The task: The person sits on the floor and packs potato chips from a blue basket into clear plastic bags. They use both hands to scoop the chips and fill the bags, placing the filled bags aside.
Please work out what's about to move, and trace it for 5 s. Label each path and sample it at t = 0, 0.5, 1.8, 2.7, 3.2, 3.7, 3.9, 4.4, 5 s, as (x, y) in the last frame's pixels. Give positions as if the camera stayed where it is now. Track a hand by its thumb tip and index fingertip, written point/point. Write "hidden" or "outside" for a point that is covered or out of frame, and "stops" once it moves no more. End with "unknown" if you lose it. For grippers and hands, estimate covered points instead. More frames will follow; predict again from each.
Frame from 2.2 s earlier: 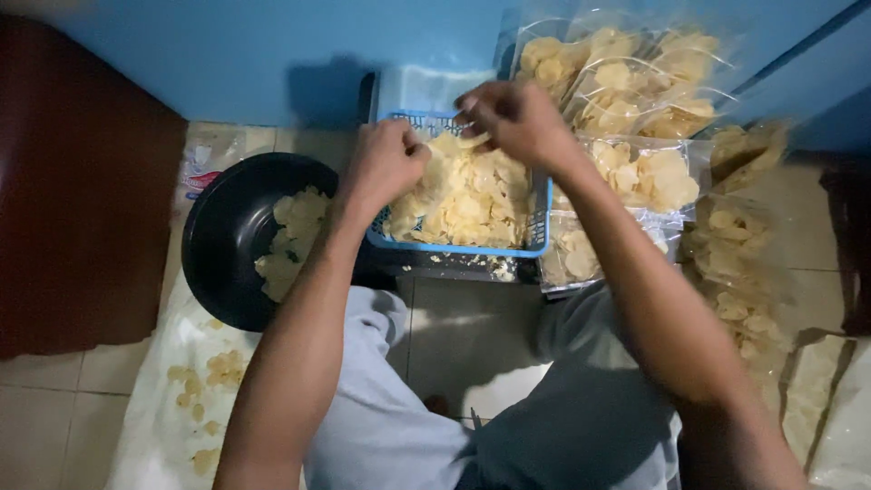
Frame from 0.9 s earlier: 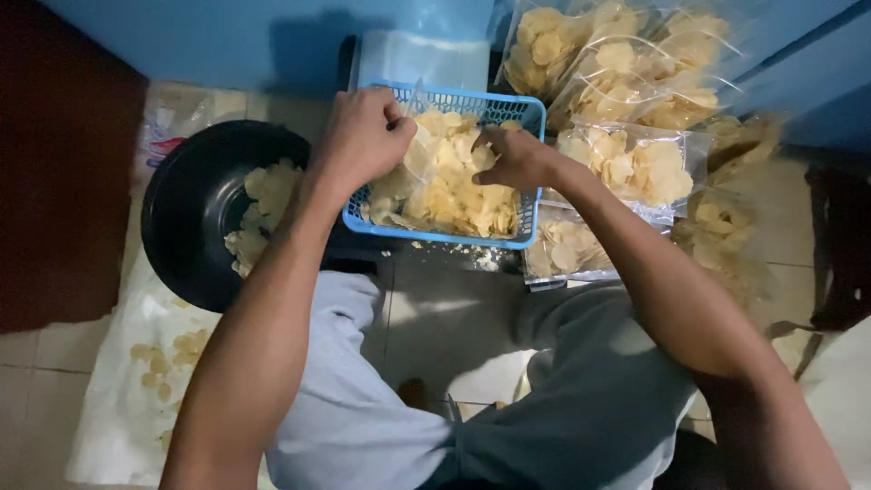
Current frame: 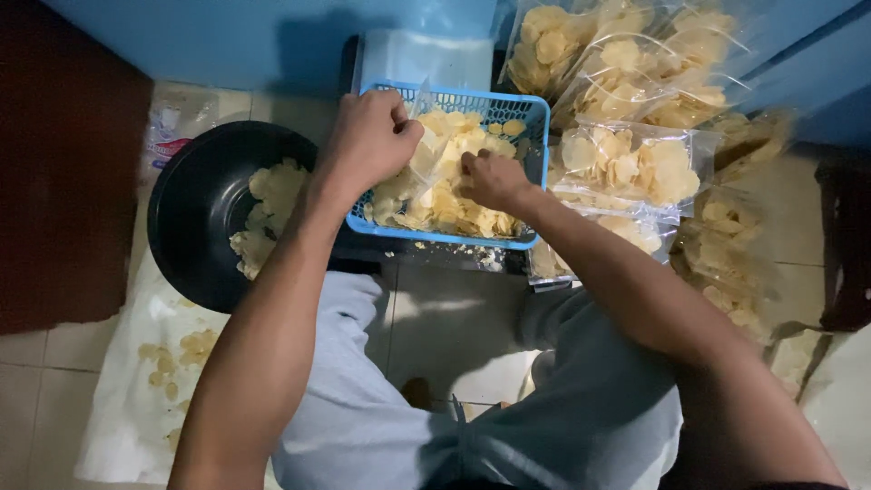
small bunch of potato chips: hidden hidden hidden hidden hidden hidden hidden (468, 154) (477, 96)
right hand: (456, 189)/(468, 172) (499, 156)/(515, 155) (464, 182)/(459, 171) (469, 186)/(473, 169) (471, 189)/(457, 167) (478, 190)/(476, 178) (472, 196)/(467, 174) (469, 169)/(462, 157) (479, 102)/(484, 104)

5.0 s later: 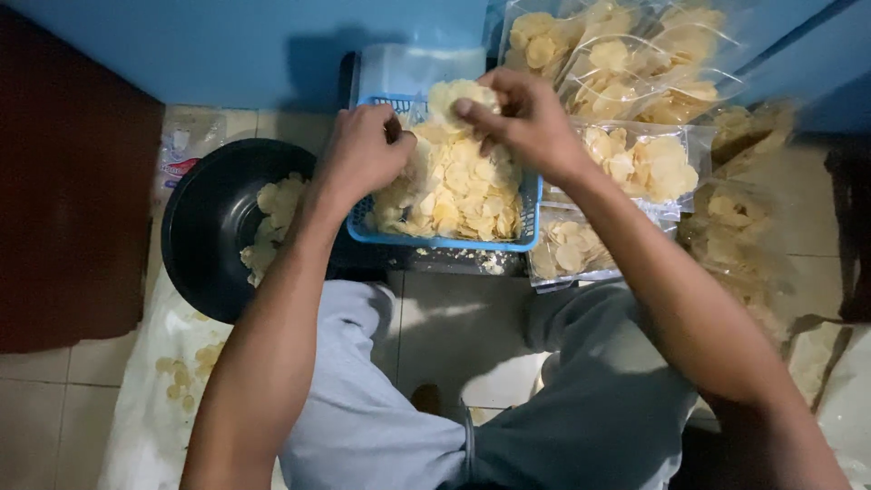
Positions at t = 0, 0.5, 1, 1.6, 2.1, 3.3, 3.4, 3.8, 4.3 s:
small bunch of potato chips: (460, 103) (428, 133) hidden hidden hidden hidden hidden hidden hidden
left hand: (404, 134)/(392, 143) (407, 135)/(391, 149) (380, 124)/(372, 143) (385, 124)/(374, 143) (412, 108)/(381, 131) (404, 125)/(392, 140) stops
right hand: (462, 109)/(468, 110) (429, 135)/(439, 136) (442, 223)/(438, 160) (464, 184)/(472, 174) (507, 167)/(490, 162) (496, 157)/(501, 155) (489, 155)/(496, 156) (493, 156)/(500, 151) (482, 179)/(473, 162)

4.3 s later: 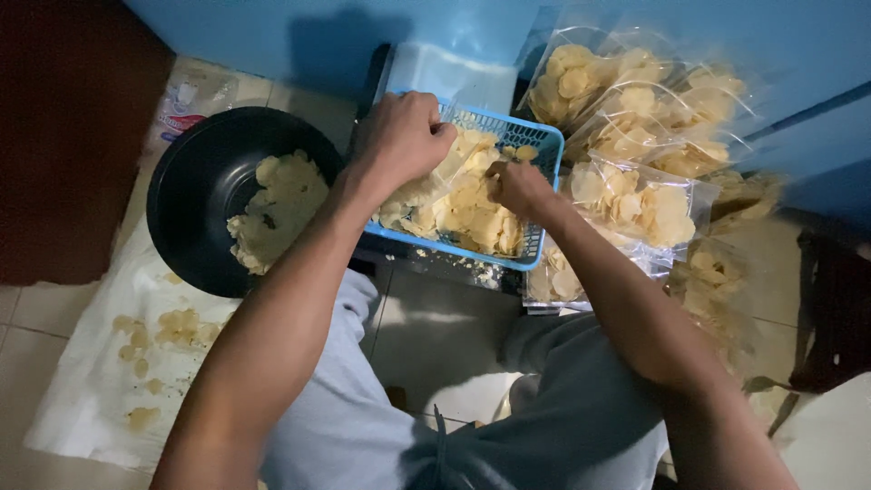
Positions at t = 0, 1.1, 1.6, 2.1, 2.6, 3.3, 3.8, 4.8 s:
clear plastic bag of chips: (425, 176) (423, 175) (422, 179) (430, 189) (427, 171) (428, 175) (432, 173) (446, 173)
small bunch of potato chips: hidden (496, 166) (499, 111) (477, 148) hidden hidden hidden hidden
small bunch of potato chips: hidden hidden hidden hidden hidden hidden (484, 183) (477, 138)
left hand: (442, 127)/(424, 141) (443, 124)/(420, 141) (433, 127)/(425, 137) (447, 150)/(438, 156) (421, 120)/(409, 138) (414, 126)/(409, 146) (421, 132)/(420, 151) (438, 138)/(425, 152)
right hand: (493, 194)/(487, 176) (487, 175)/(485, 170) (506, 102)/(487, 111) (473, 147)/(473, 168) (498, 100)/(492, 114) (512, 191)/(519, 203) (489, 190)/(480, 171) (492, 144)/(494, 145)

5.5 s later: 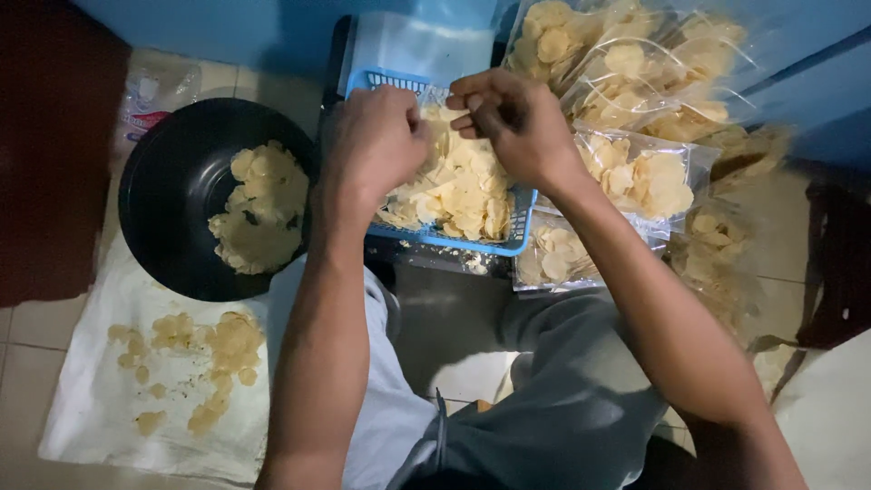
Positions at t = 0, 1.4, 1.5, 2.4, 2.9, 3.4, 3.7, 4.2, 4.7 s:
clear plastic bag of chips: (423, 163) (402, 169) (402, 168) (408, 167) (407, 167) (407, 167) (410, 167) stops
small bunch of potato chips: hidden hidden hidden hidden hidden hidden (479, 94) (448, 119) hidden
left hand: (424, 126)/(417, 136) (386, 101)/(375, 123) (392, 100)/(384, 112) (394, 108)/(388, 124) (392, 109)/(387, 123) (394, 113)/(385, 136) (404, 126)/(397, 144) (406, 123)/(396, 145) (407, 122)/(389, 143)
right hand: (474, 97)/(454, 94) (486, 167)/(482, 167) (478, 167)/(480, 143) (469, 166)/(477, 186) (497, 161)/(489, 150) (482, 193)/(477, 190) (477, 89)/(486, 85) (461, 96)/(470, 131) (471, 188)/(458, 168)

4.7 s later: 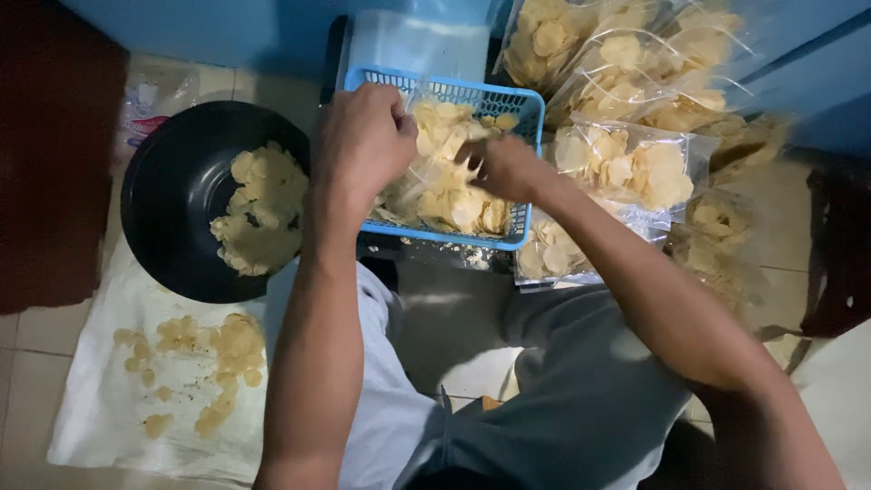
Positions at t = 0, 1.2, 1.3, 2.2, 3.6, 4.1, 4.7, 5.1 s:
small bunch of potato chips: hidden hidden hidden (479, 138) (432, 117) hidden hidden hidden
left hand: (404, 118)/(386, 139) (400, 117)/(390, 140) (401, 116)/(389, 139) (398, 116)/(390, 136) (387, 129)/(385, 146) (382, 98)/(370, 126) (386, 141)/(389, 161) (394, 132)/(395, 145)
right hand: (469, 183)/(456, 164) (478, 182)/(461, 166) (475, 172)/(466, 164) (480, 144)/(498, 154) (467, 114)/(440, 74) (501, 108)/(476, 100) (478, 184)/(471, 167) (502, 186)/(496, 161)

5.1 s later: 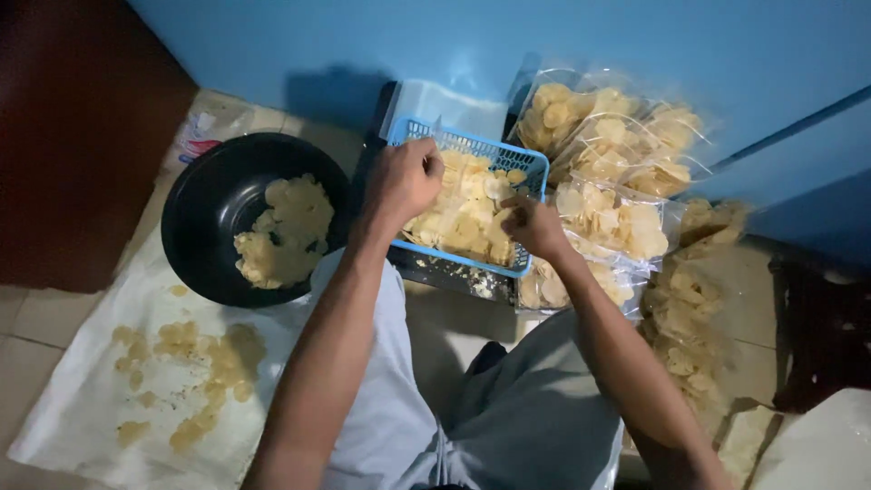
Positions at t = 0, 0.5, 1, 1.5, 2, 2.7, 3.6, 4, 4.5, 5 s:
clear plastic bag of chips: (440, 186) (464, 201) (464, 191) (431, 190) (433, 192) (431, 186) (439, 194) (451, 202) (444, 197) (434, 205)
small bunch of potato chips: hidden hidden hidden hidden hidden hidden (463, 227) (487, 197) (460, 166) (443, 154)
left hand: (432, 158)/(431, 169) (451, 161)/(450, 174) (454, 149)/(445, 160) (419, 147)/(412, 157) (423, 148)/(415, 160) (426, 150)/(416, 164) (434, 150)/(427, 169) (444, 167)/(437, 177) stops
right hand: (507, 225)/(503, 204) (503, 215)/(499, 211) (489, 225)/(480, 226) (499, 234)/(487, 231) (490, 253)/(486, 231) (500, 210)/(500, 209) (468, 230)/(461, 228) (481, 194)/(479, 187) (467, 194)/(476, 175) (445, 174)/(449, 155)

